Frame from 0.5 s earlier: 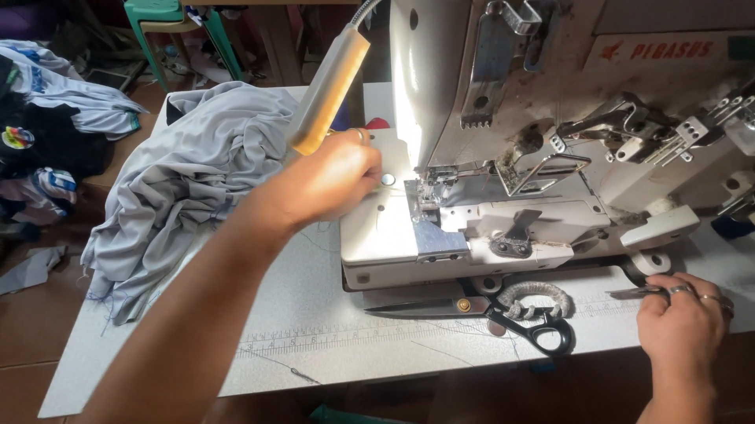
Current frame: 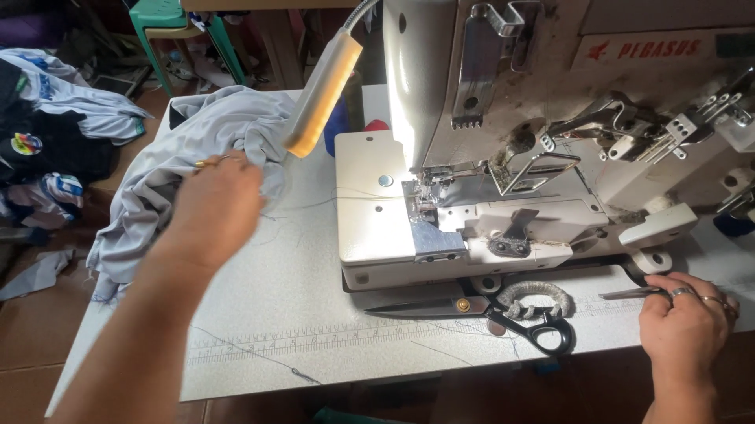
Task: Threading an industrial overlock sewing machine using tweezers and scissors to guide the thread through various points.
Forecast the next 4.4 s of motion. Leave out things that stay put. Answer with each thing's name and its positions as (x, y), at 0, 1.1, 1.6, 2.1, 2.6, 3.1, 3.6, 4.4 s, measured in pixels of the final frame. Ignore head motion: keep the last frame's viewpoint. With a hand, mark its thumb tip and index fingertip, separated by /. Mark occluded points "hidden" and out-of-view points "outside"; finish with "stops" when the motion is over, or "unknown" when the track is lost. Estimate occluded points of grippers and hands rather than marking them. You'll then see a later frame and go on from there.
light grey shirt with camouflage print inside: (171, 177) (171, 177) (171, 177) (139, 238) outside (181, 397) (181, 329) (169, 346)
metal tweezers: (635, 293) (638, 298) (635, 312) stops
thin sewing thread: (324, 199) (272, 256) stops
left hand: (264, 198)/(268, 183) (405, 207)/(394, 169) (240, 169)/(223, 138) (51, 212)/(85, 210) outside outside (308, 301)/(282, 257) (322, 408)/(316, 404)

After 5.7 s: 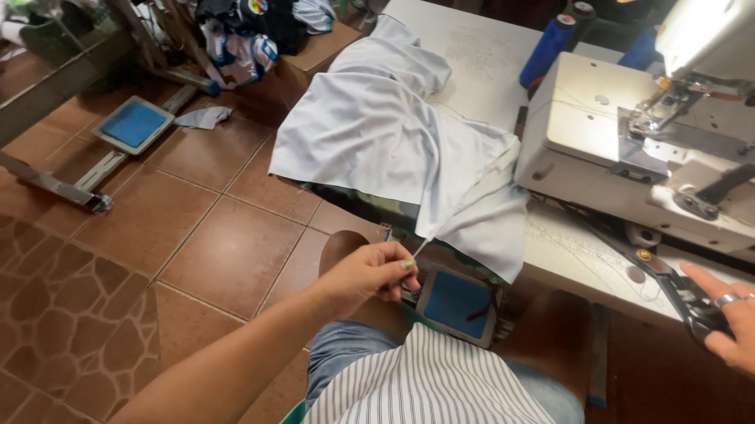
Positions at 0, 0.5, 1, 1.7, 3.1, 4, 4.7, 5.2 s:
light grey shirt with camouflage print inside: (383, 141) (386, 140) (395, 139) (390, 138) (395, 124) (410, 116) (415, 147) (420, 161)
large black tailor's scissors: (658, 267) (658, 262) (701, 279) (548, 265) (674, 274) (690, 256) stops
left hand: (411, 265)/(410, 273) (397, 274)/(398, 282) (399, 266)/(400, 275) (412, 284)/(412, 290) (469, 185)/(476, 185) (472, 183)/(468, 150) (437, 201)/(429, 205) (425, 281)/(454, 261)
right hand: (708, 333)/(685, 267) (725, 330)/(681, 266) outside/(703, 292) (586, 304)/(567, 282) (726, 335)/(693, 297) (558, 207)/(549, 204) (524, 254)/(516, 251) (498, 285)/(493, 275)

